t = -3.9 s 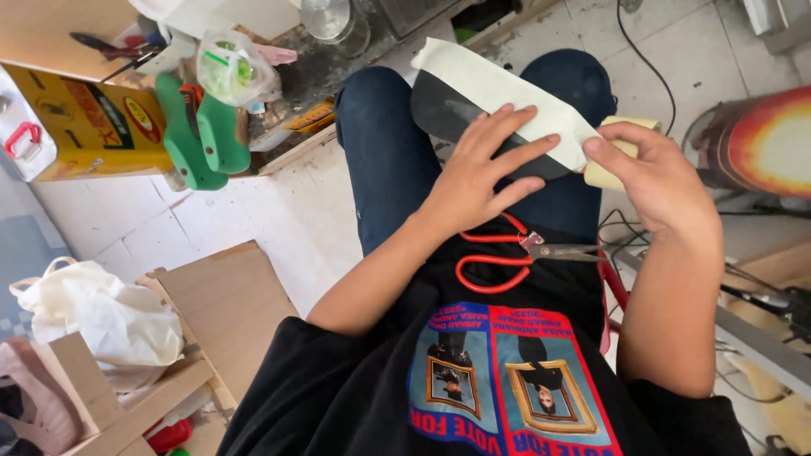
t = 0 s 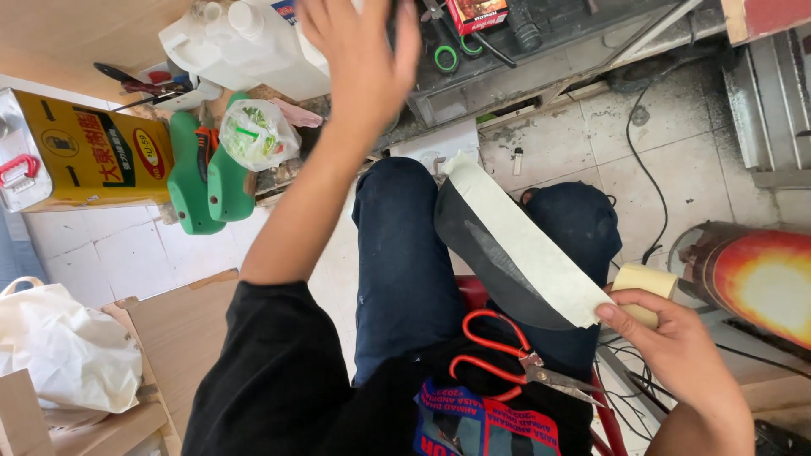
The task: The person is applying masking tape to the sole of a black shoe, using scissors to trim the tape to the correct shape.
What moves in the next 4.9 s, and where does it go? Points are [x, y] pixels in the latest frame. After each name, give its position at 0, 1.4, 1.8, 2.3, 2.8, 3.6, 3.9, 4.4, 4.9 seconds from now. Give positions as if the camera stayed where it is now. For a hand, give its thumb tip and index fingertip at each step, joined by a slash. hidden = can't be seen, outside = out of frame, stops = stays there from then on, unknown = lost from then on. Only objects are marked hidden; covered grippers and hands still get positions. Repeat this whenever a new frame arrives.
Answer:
black shoe: [517, 253] [514, 270] [514, 267] [515, 253] [523, 306] [508, 389] stops
roll of cream masking tape: [642, 294] [645, 315] [719, 394] outside outside [553, 383] [538, 366] [480, 357] [464, 361]
left hand: [402, 7]/outside [540, 317]/[577, 328] [535, 313]/[544, 262] [538, 284]/[565, 246] [564, 346]/[582, 331] [500, 433]/[502, 383] [489, 399]/[496, 392] [436, 382]/[445, 379] [424, 381]/[430, 374]
right hand: [601, 311]/[599, 307] [606, 308]/[595, 299] [696, 388]/[746, 336] outside outside [516, 404]/outside [507, 395]/[596, 420] [471, 383]/[483, 365] [456, 389]/[469, 380]

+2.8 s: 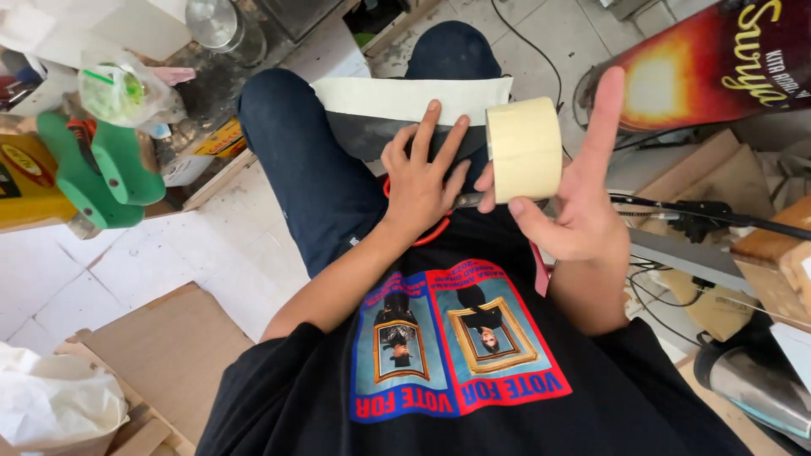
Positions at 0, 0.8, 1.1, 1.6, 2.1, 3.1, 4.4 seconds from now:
black shoe: [408, 120] [373, 116] stops
roll of cream masking tape: [523, 149] [435, 145] [425, 146] [376, 160] [368, 175] [351, 194] [336, 230]
left hand: [465, 156]/[464, 122] [398, 191]/[377, 139] [386, 176]/[381, 158] [335, 179]/[344, 178] [334, 197]/[336, 187] [330, 204]/[335, 195] [292, 239]/[289, 235]
right hand: [514, 200]/[618, 97] [426, 196]/[504, 140] [422, 200]/[469, 147] [389, 203]/[390, 180] [378, 214]/[386, 201] [363, 230]/[372, 226] [367, 262]/[370, 244]

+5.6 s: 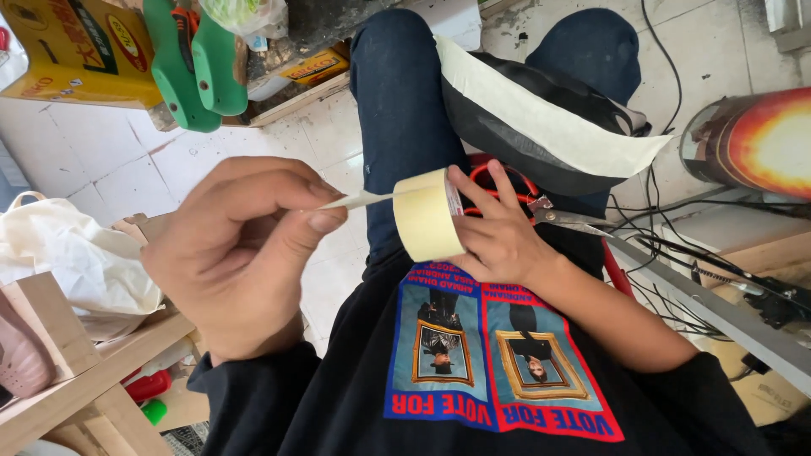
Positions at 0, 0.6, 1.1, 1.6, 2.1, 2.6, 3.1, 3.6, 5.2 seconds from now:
black shoe: [539, 118] [539, 118] [534, 120] [462, 101] [468, 114] [453, 104] stops
roll of cream masking tape: [428, 215] [458, 192] [362, 207] [300, 184] [321, 225] [377, 226] [373, 281] [372, 324] [465, 279]
left hand: [342, 199]/[319, 198] [374, 327]/[388, 320] [315, 309]/[320, 293] [299, 321]/[300, 314] [345, 364]/[363, 351] [367, 376]/[383, 363] outside outside [49, 308]/[88, 289]
right hand: [436, 247]/[450, 234] [464, 247]/[477, 179] [561, 133]/[564, 89] [484, 97]/[467, 59] [508, 106]/[500, 18] [470, 282]/[465, 220] [416, 286]/[407, 217] [491, 220]/[491, 170] [491, 305]/[468, 289]

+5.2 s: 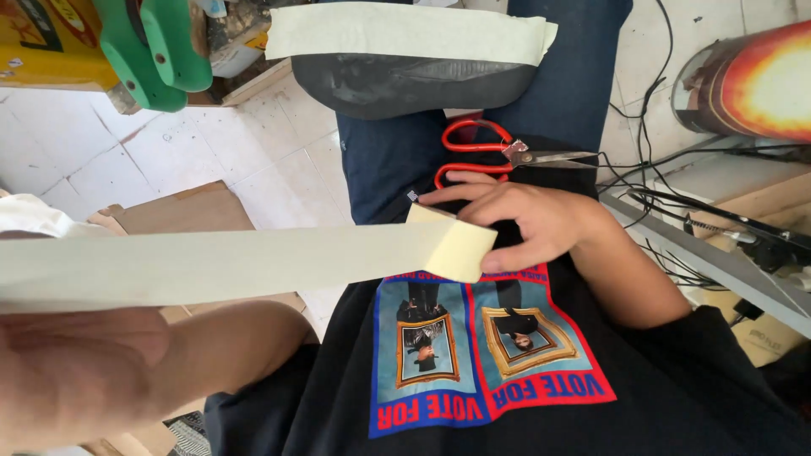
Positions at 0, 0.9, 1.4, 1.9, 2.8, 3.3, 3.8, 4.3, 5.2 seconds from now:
roll of cream masking tape: [451, 243] [572, 93] [613, 88] [617, 88] [597, 78] [595, 79] [590, 75] [566, 81] [568, 68]
left hand: outside/[30, 280] [254, 83]/[256, 84] [257, 68]/[267, 72] [256, 67]/[266, 72] [258, 61]/[265, 65] [275, 56]/[283, 57] [266, 40]/[215, 18] [433, 109]/[387, 40] [430, 123]/[434, 17]
right hand: [479, 268]/[455, 253] [598, 121]/[591, 87] [613, 95]/[619, 70] [614, 95]/[622, 66] [593, 81]/[599, 64] [587, 85]/[595, 61] [581, 81]/[591, 58] [554, 87]/[571, 66] [553, 74]/[565, 67]

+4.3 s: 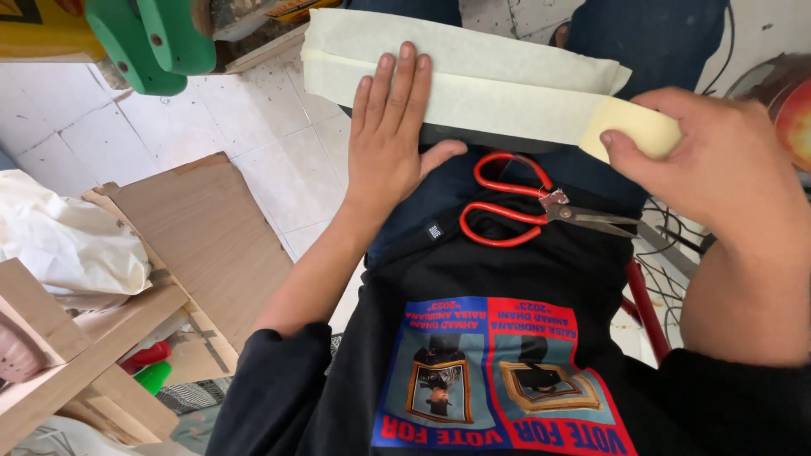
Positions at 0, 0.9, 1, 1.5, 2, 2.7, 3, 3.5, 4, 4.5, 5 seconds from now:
black shoe: [459, 86] [461, 74] [459, 76] [460, 87] [461, 86] [471, 91] [472, 95] [465, 79] [469, 74] [477, 83] [565, 118]
roll of cream masking tape: [631, 133] [640, 126] [635, 127] [651, 156] [628, 136] [616, 135] [609, 138] [611, 135] [617, 131] [628, 139] [751, 199]
left hand: [471, 148]/[427, 63] [463, 154]/[488, 46] [480, 145]/[553, 35] [481, 153]/[544, 32] [454, 128]/[507, 69] [499, 73]/[493, 54] [513, 48]/[508, 50] [501, 175]/[569, 78] [511, 95]/[540, 24] [523, 113]/[563, 53] [613, 145]/[685, 77]
right hand: [616, 139]/[639, 114] [622, 135]/[634, 120] [617, 135]/[630, 121] [632, 168]/[646, 140] [611, 144]/[639, 146] [595, 142]/[631, 145] [588, 145]/[631, 148] [590, 142]/[627, 140] [594, 142]/[632, 148] [602, 151]/[642, 147] [723, 204]/[745, 212]

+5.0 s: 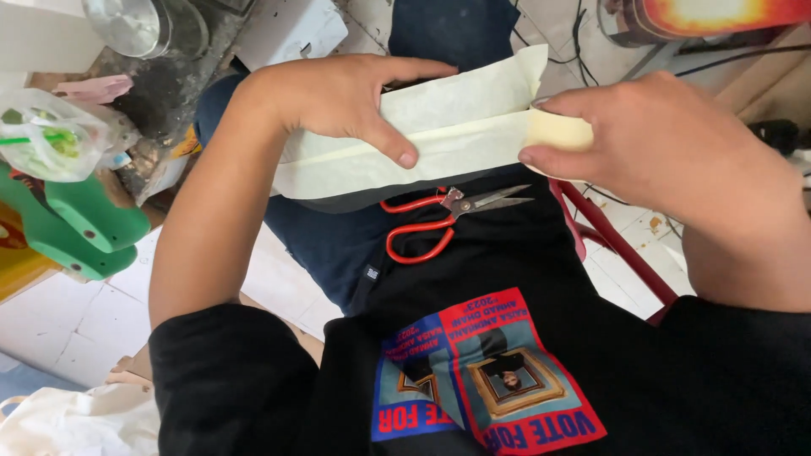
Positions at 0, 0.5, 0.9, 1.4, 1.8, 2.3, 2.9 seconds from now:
black shoe: [405, 139] [418, 132] [422, 135] [429, 126] [439, 135] [443, 109] [428, 117]
roll of cream masking tape: [559, 139] [564, 117] [567, 125] [554, 116] [560, 123] [544, 113] [539, 110]
left hand: [410, 165]/[453, 73] [417, 161]/[460, 76] [424, 164]/[463, 77] [428, 160]/[462, 83] [422, 173]/[482, 45] [489, 153]/[523, 100] [455, 127]/[530, 121]
right hand: [538, 156]/[566, 149] [531, 129]/[595, 138] [526, 126]/[559, 138] [521, 100]/[526, 110] [523, 119]/[532, 126] [520, 111]/[515, 110] [514, 119]/[501, 115]

